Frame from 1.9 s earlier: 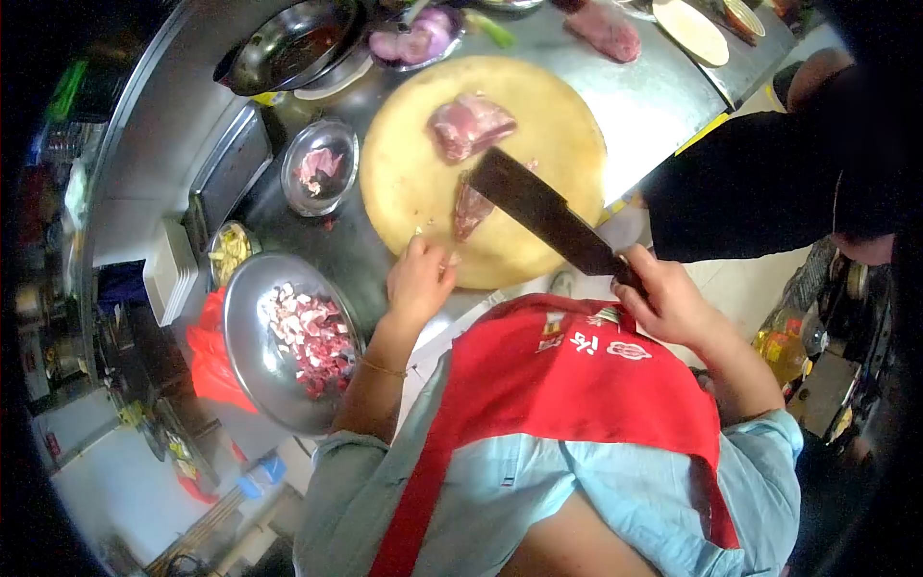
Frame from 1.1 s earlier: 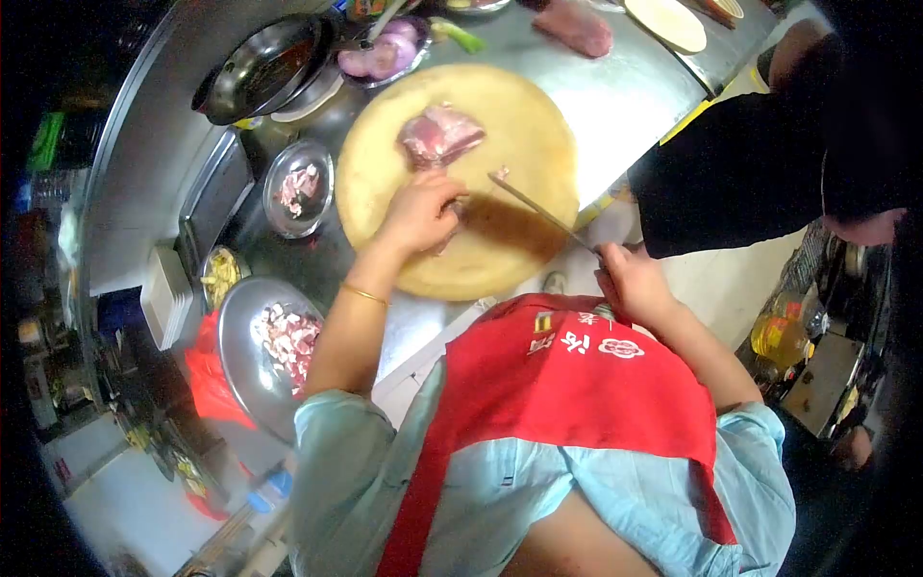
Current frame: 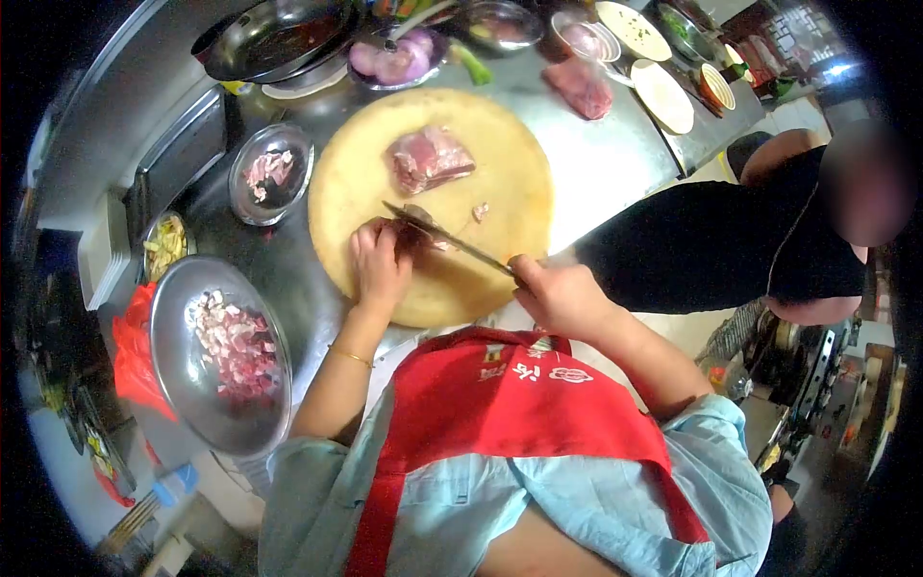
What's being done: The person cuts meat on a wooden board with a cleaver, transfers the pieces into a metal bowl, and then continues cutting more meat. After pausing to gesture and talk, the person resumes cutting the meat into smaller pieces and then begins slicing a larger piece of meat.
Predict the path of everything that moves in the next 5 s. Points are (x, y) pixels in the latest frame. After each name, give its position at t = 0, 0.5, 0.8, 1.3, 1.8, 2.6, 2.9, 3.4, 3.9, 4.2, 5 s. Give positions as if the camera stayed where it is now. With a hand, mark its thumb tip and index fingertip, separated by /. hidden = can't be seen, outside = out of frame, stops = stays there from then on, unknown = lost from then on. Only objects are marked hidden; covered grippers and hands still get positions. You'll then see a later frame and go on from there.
cleaver with dark blade: (454, 241) (439, 223) (422, 213) (420, 216) (423, 221) (506, 237) (492, 255) (452, 281) (390, 244) (504, 268) (417, 270)
small dark red piece of meat: (420, 231) (422, 231) (421, 230) (424, 232) (425, 241) (446, 240) (409, 250) (421, 265) (413, 267) (411, 282) (446, 230)
left hand: (401, 249)/(395, 225) (402, 246)/(400, 230) (406, 242)/(405, 227) (407, 244)/(409, 225) (408, 248)/(406, 233) (429, 251)/(437, 239) (395, 266)/(394, 257) (405, 287)/(408, 272) (416, 290)/(411, 282) (406, 290)/(402, 277) (409, 294)/(408, 285)
right hand: (524, 293)/(525, 274) (507, 267)/(508, 249) (485, 251)/(485, 232) (477, 252)/(477, 232) (474, 255)/(479, 236) (534, 284)/(537, 266) (528, 305)/(524, 280) (520, 324)/(525, 308) (451, 276)/(451, 254) (557, 321)/(558, 296) (486, 310)/(486, 291)

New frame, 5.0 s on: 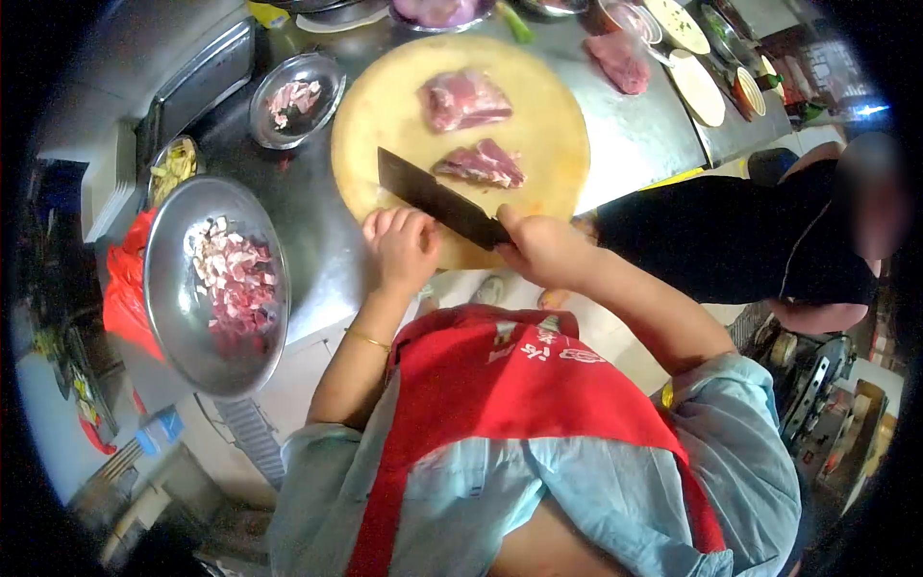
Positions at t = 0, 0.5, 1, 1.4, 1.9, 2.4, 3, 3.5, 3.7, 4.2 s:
cleaver with dark blade: (444, 202) (597, 188) (602, 174) (585, 166) (601, 174) (600, 170) (552, 161) (548, 162) (550, 167) (541, 169)
small dark red piece of meat: (480, 164) (490, 168) (500, 171) (507, 173) (492, 176) (504, 182) (412, 161) (486, 186) (462, 203) (466, 207)
left hand: (429, 230)/(430, 220) (473, 207)/(466, 180) (245, 248)/(225, 228) (508, 164)/(514, 166) (498, 176)/(495, 161) (504, 132)/(507, 119) (416, 148)/(417, 132) (478, 189)/(481, 180) (454, 217)/(460, 198) (459, 248)/(459, 208)
right hand: (512, 252)/(515, 233) (615, 236)/(621, 224) (614, 228)/(620, 221) (595, 230)/(601, 219) (604, 237)/(612, 228) (606, 238)/(612, 224) (578, 212)/(580, 197) (584, 224)/(590, 207) (578, 223)/(584, 208) (572, 231)/(580, 212)

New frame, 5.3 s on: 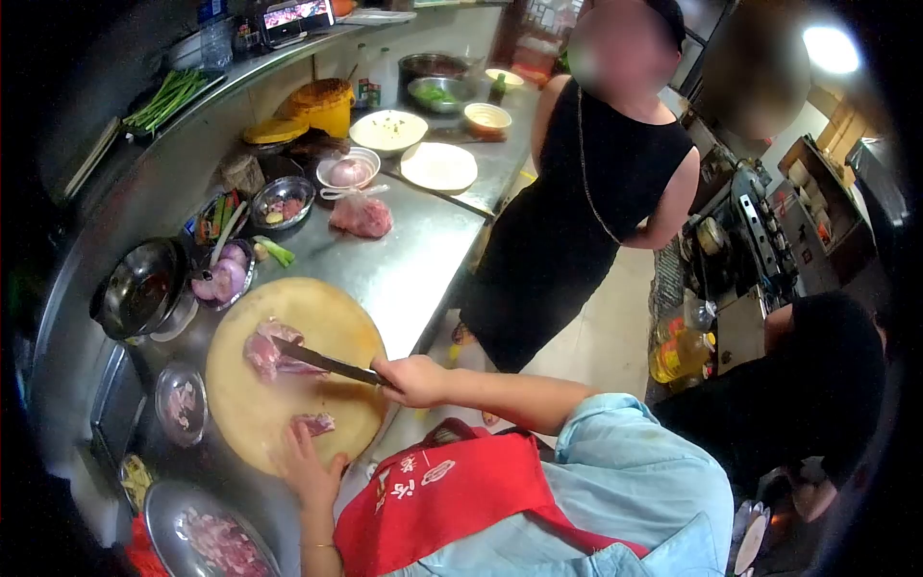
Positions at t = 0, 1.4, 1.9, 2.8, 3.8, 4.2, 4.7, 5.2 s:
cleaver with dark blade: (332, 364) (320, 418) (310, 422) (319, 361) (317, 416) (279, 409) (316, 423) (324, 412)
left hand: (342, 459)/(296, 427) (317, 444)/(313, 436) (315, 444)/(314, 440) (316, 440)/(307, 420) (313, 432)/(295, 419) (314, 431)/(300, 424) (305, 436)/(297, 432) (304, 443)/(295, 438)
right hand: (387, 391)/(384, 374) (381, 413)/(371, 401) (383, 411)/(374, 401) (391, 398)/(380, 379) (392, 424)/(378, 405) (338, 411)/(331, 399) (390, 423)/(381, 410) (389, 416)/(381, 402)

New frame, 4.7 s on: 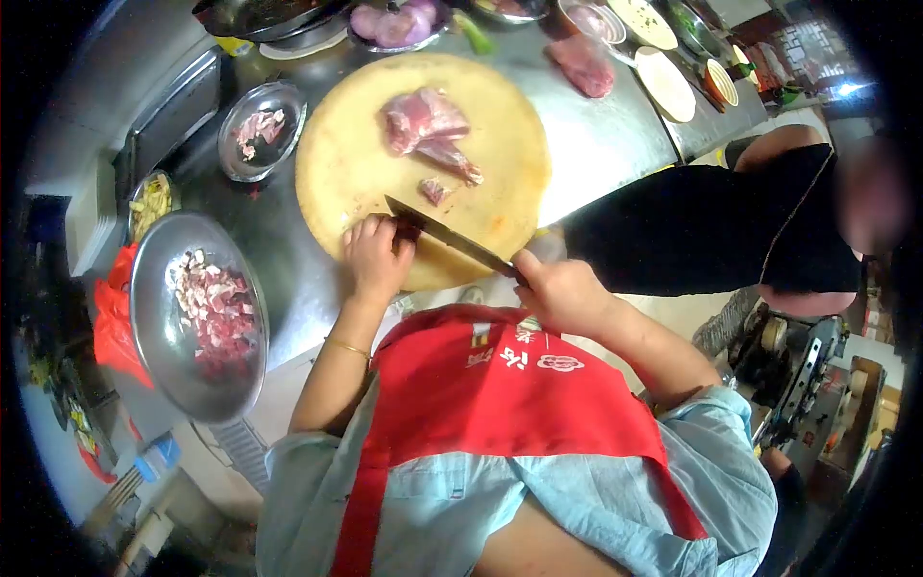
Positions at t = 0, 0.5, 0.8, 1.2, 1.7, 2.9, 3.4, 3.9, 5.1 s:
cleaver with dark blade: (454, 239) (468, 231) (448, 249) (412, 230) (529, 251) (334, 218) (408, 217) stops
small dark red piece of meat: (405, 231) (406, 236) (404, 240) (404, 239) (433, 213) hidden hidden hidden hidden
left hand: (405, 237)/(398, 227) (399, 244)/(392, 233) (400, 250)/(391, 235) (396, 249)/(390, 241) (410, 235)/(375, 161) (191, 322)/(188, 318) (166, 285)/(159, 278) (169, 270)/(159, 260) (242, 220)/(228, 203)
right hand: (527, 287)/(528, 268) (527, 278)/(529, 259) (520, 298)/(520, 276) (480, 271)/(481, 252) (550, 304)/(546, 294) (400, 259)/(386, 233) unknown

